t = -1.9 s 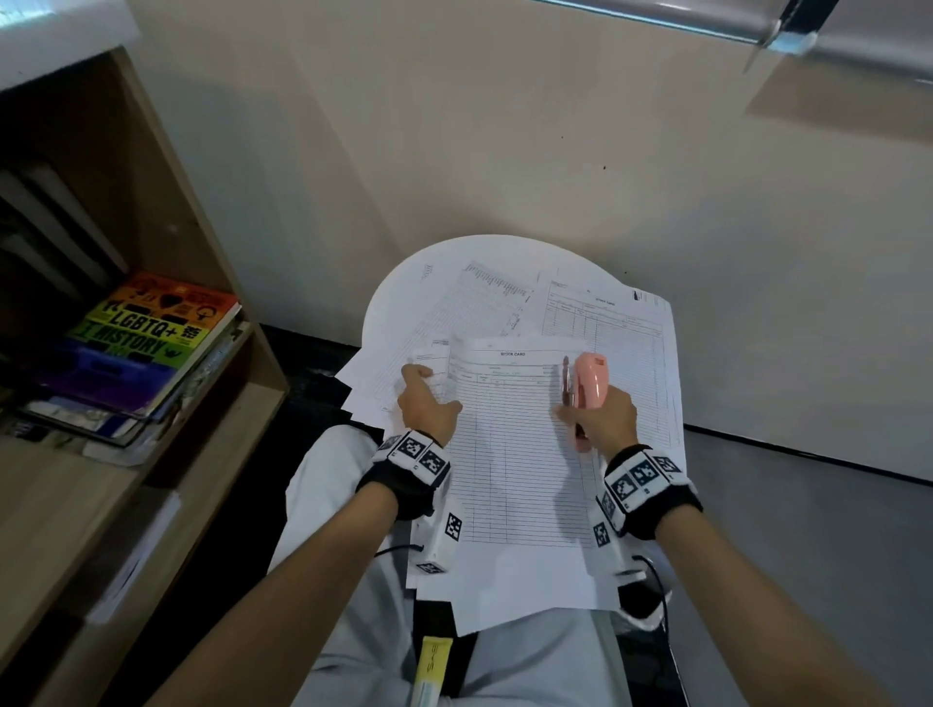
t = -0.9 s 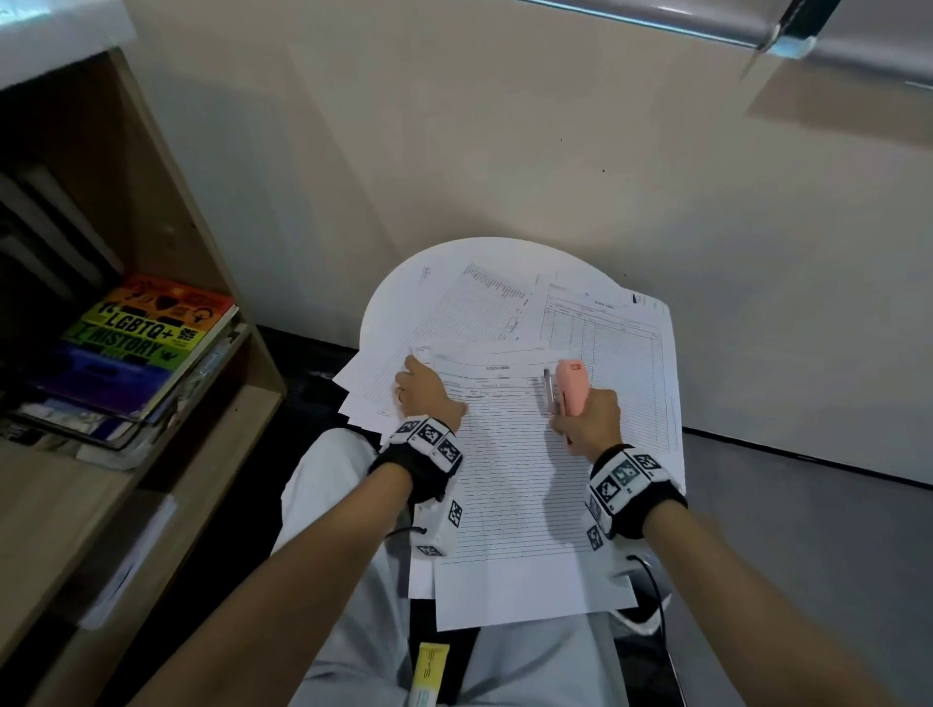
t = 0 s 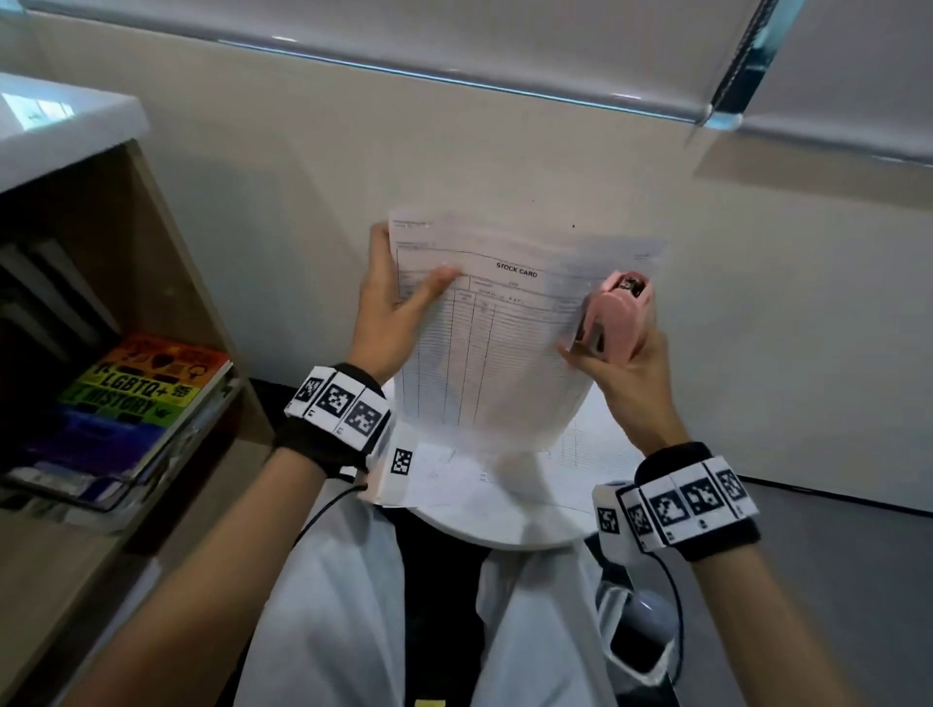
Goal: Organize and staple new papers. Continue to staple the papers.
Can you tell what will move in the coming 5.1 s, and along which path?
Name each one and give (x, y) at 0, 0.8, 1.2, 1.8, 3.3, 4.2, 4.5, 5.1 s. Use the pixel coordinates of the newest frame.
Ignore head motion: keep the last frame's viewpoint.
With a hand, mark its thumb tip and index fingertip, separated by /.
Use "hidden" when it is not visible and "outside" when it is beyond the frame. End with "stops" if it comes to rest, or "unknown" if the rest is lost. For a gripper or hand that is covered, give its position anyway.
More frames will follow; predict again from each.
pink stapler: (617, 316) (611, 316) (620, 329) (615, 319) (637, 316) (630, 288) (627, 292) (654, 249)
set of stock card sheets: (503, 335) (524, 319) (527, 333) (506, 347) (527, 340) (528, 331) (532, 324) (523, 303)
left hand: (456, 265)/(423, 235) (457, 277)/(445, 257) (478, 284)/(407, 214) (467, 272)/(436, 218) (461, 288)/(458, 261) (467, 252)/(446, 224) (464, 252)/(462, 251) (462, 259)/(463, 265)
right hand: (557, 348)/(597, 305) (554, 343)/(595, 279) (566, 358)/(611, 316) (570, 348)/(589, 317) (582, 329)/(601, 312) (578, 316)/(599, 294) (576, 317)/(600, 289) (579, 259)/(625, 241)

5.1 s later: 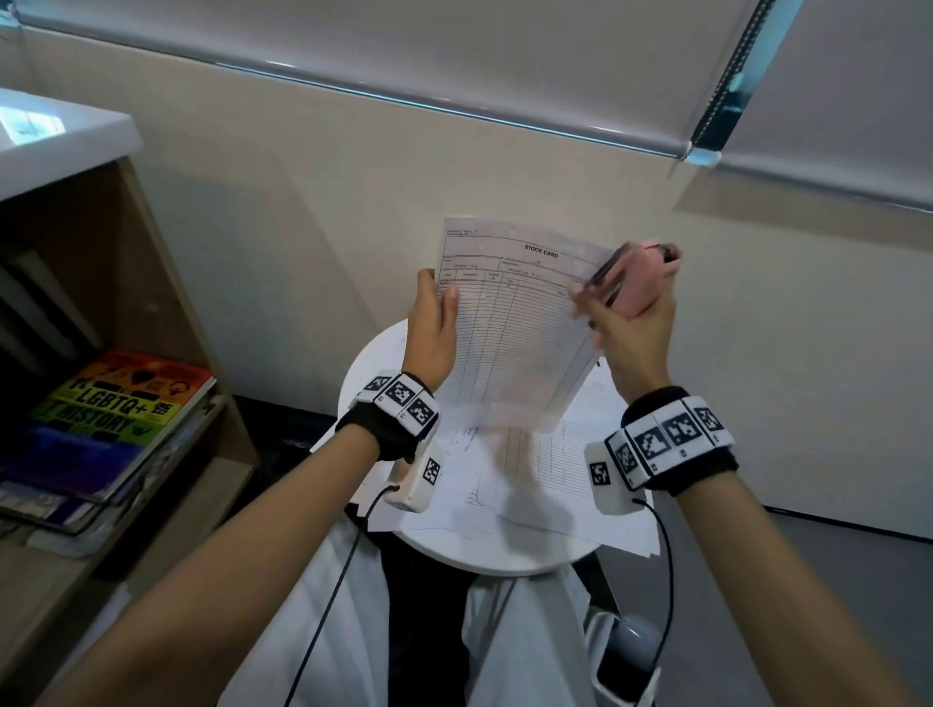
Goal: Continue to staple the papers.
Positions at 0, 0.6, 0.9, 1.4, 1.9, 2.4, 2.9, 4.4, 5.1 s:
pink stapler: (640, 278) (550, 190) (522, 210) (503, 203) (617, 381) (646, 443) (609, 441) (586, 416) (463, 416)
set of stock card sheets: (513, 327) (508, 418) (501, 407) (500, 408) (488, 337) (566, 452) (578, 441) stops
set of printed table forms: (449, 478) (449, 478) (449, 478) (449, 478) (449, 478) (449, 478) (446, 405) (475, 527) (472, 537)
left hand: (454, 283)/(454, 289) (446, 311)/(448, 311) (448, 319)/(454, 317) (446, 310)/(450, 310) (425, 304)/(430, 291) (417, 405)/(377, 385) (405, 434)/(350, 406) (423, 530)/(422, 499) (447, 483)/(446, 426)
right hand: (568, 286)/(612, 269) (526, 157)/(525, 172) (506, 179)/(497, 193) (476, 180)/(471, 194) (602, 368)/(569, 351) (626, 434)/(622, 429) (590, 448)/(601, 438) (564, 396)/(575, 393) (459, 413)/(465, 402)

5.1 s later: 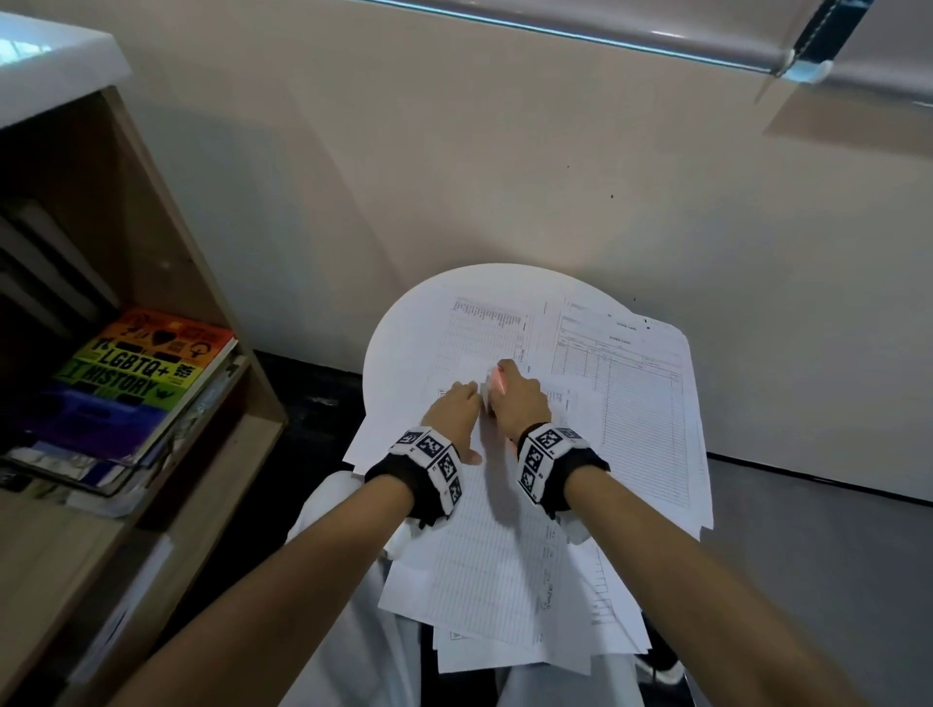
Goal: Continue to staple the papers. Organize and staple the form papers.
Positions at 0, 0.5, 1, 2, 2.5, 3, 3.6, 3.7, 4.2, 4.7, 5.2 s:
pink stapler: (497, 386) (498, 378) (572, 418) (549, 395) (557, 386) (615, 407) outside outside outside outside (624, 490)
set of printed table forms: (499, 525) (499, 525) (499, 525) (499, 525) (499, 525) (499, 525) (499, 525) (499, 525) (499, 525) (499, 525) (521, 516)
left hand: (479, 457)/(478, 396) (477, 460)/(477, 400) (529, 448)/(509, 388) (540, 465)/(536, 406) (543, 465)/(535, 404) (593, 408)/(589, 411) (805, 597)/(813, 613) (789, 641)/(790, 657) (677, 622)/(683, 632) (827, 620)/(834, 638) (509, 464)/(455, 415)
right hand: (494, 383)/(500, 370) (497, 365)/(501, 357) (572, 411)/(570, 392) (551, 395)/(554, 371) (557, 374)/(564, 357) (608, 395)/(611, 369) outside outside outside outside (591, 512)/(613, 501)

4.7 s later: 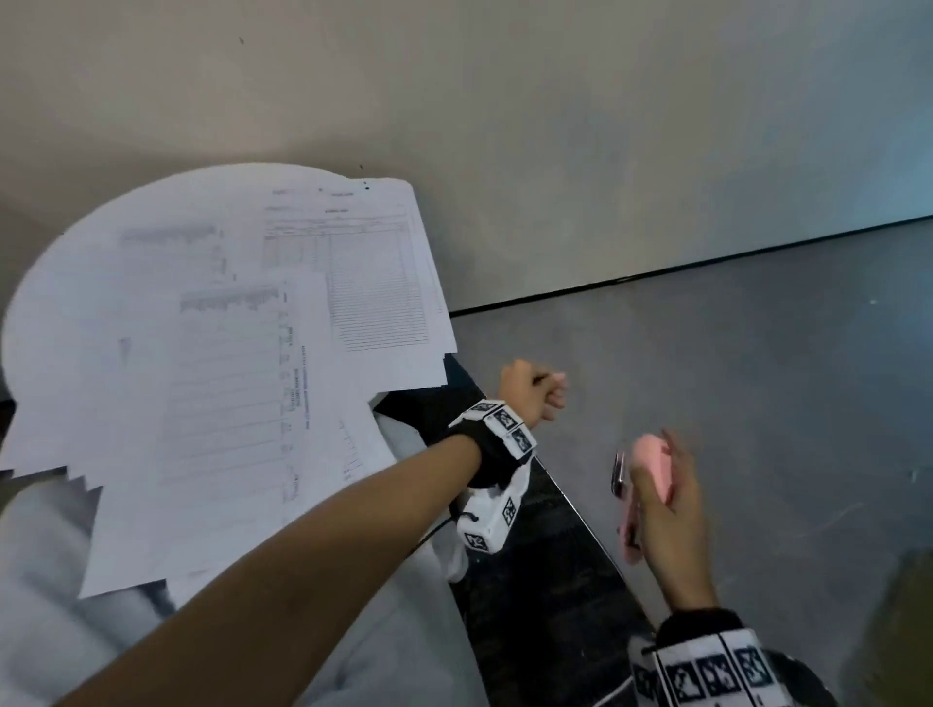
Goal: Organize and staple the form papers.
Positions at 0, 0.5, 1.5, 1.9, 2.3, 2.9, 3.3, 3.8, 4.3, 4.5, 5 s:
pink stapler: (646, 484) (321, 352) (317, 349) (323, 345) (323, 347) (313, 352) (311, 353) (312, 353) (316, 330) (263, 254) (206, 163)
set of printed table forms: (226, 426) (240, 428) (244, 427) (241, 426) (245, 426) (246, 421) (239, 420) (243, 417) (198, 377) (106, 322) outside
left hand: (556, 380)/(562, 391) (214, 384)/(131, 360) (160, 420)/(136, 410) (157, 437)/(145, 426) (153, 426)/(152, 424) (175, 413)/(168, 387) (161, 397)/(171, 381) (171, 391)/(170, 381) (112, 348)/(118, 340) (11, 304)/outside outside
right hand: (630, 460)/(661, 430) (300, 389)/(314, 368) (292, 398)/(321, 365) (290, 399)/(328, 361) (289, 401)/(329, 360) (289, 394)/(333, 344) (287, 393)/(329, 344) (286, 392)/(330, 342) (243, 357)/(321, 334) (199, 290)/(233, 275) (83, 212)/(188, 171)

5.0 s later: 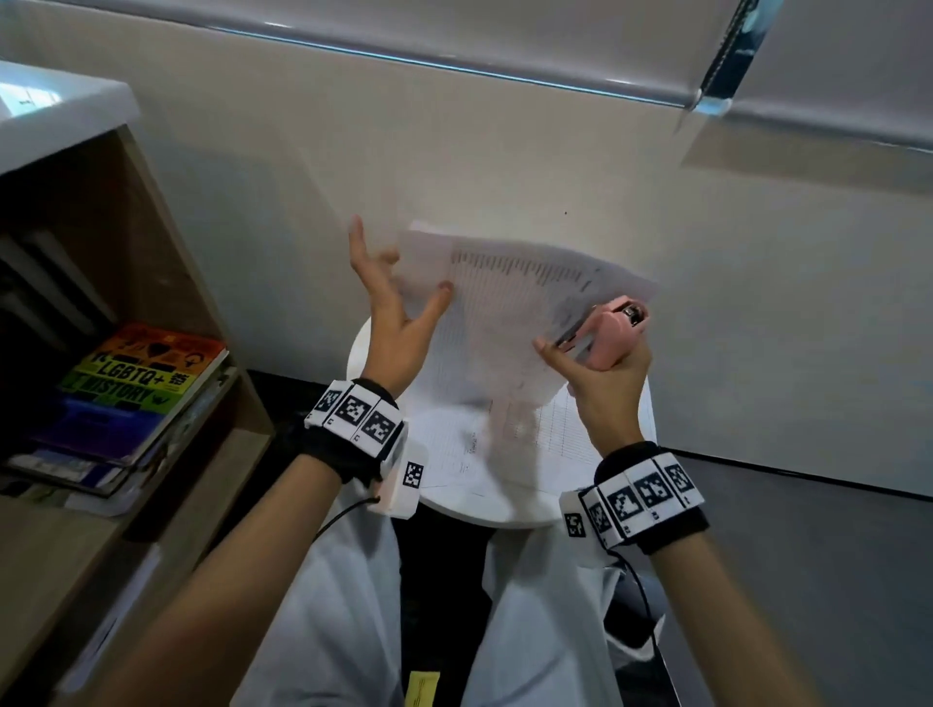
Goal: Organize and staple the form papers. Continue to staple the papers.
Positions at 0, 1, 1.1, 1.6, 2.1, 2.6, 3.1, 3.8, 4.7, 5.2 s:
pink stapler: (614, 332) (698, 156) (673, 106) (486, 139) (500, 126) (631, 334) (644, 396) (568, 413) (540, 419) (540, 419)
set of printed table forms: (503, 324) (501, 298) (499, 295) (461, 293) (472, 278) (535, 295) (588, 404) (567, 384) stops
set of printed table forms: (445, 445) (445, 445) (445, 445) (445, 445) (445, 445) (445, 445) (445, 445) (443, 364) (431, 389) (413, 346)
left hand: (449, 284)/(370, 226) (438, 258)/(439, 261) (439, 259)/(440, 262) (438, 260)/(434, 269) (444, 247)/(438, 258) (460, 235)/(463, 208) (421, 401)/(370, 383) (386, 370)/(372, 372) (404, 394)/(368, 382) (374, 348)/(366, 356)
right hand: (538, 341)/(582, 325) (635, 150)/(699, 138) (625, 70)/(653, 77) (455, 94)/(464, 109) (458, 97)/(471, 102) (612, 317)/(598, 291) (626, 388)/(629, 394) (544, 408)/(558, 430) (524, 425)/(542, 436) (521, 422)/(540, 432)

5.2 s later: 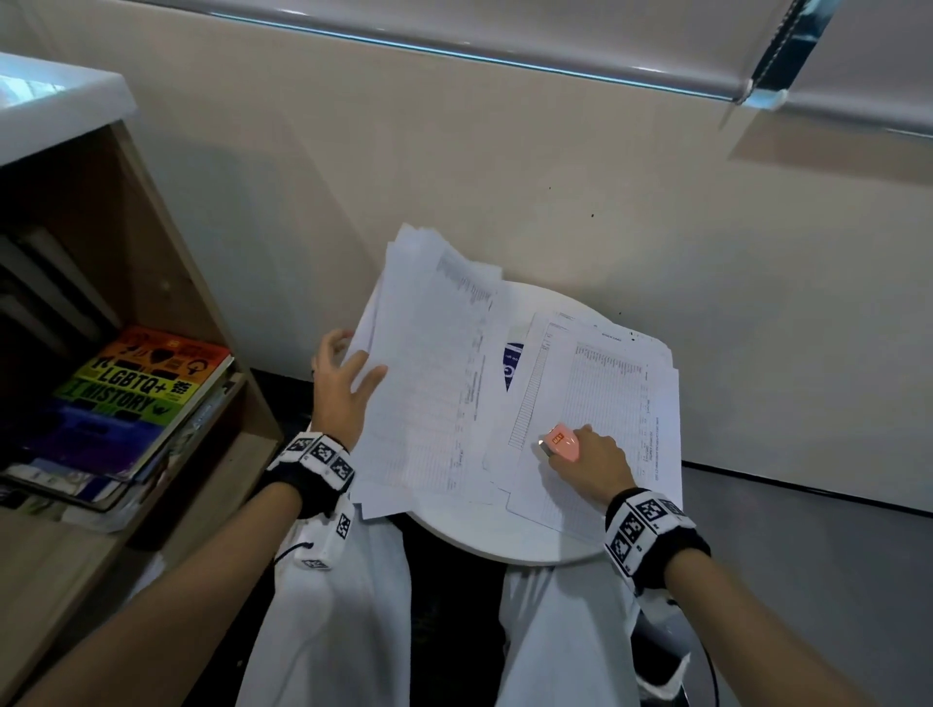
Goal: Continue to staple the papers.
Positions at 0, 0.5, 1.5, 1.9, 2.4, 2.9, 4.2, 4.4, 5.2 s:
pink stapler: (561, 443) (563, 443) (568, 444) (604, 448) (561, 428) (483, 397) (483, 383) (476, 380) (554, 411)
set of printed table forms: (426, 376) (417, 361) (434, 410) (459, 390) (499, 514) (492, 530) stops
pile of printed text documents: (372, 321) (338, 287) (376, 340) (416, 376) stops
left hand: (384, 364)/(375, 372) (347, 349)/(337, 340) (382, 382)/(369, 389) (393, 365)/(381, 373) (447, 475)/(431, 453) (449, 481)/(463, 400) (450, 480)/(466, 403) (450, 481)/(466, 404) (510, 457)/(525, 413)
right hand: (541, 446)/(562, 456) (545, 450)/(565, 456) (549, 447)/(571, 457) (580, 441)/(588, 452) (539, 426)/(544, 415) (478, 394)/(497, 384) (476, 379)/(495, 373) (469, 384)/(481, 361) (542, 407)/(562, 401)

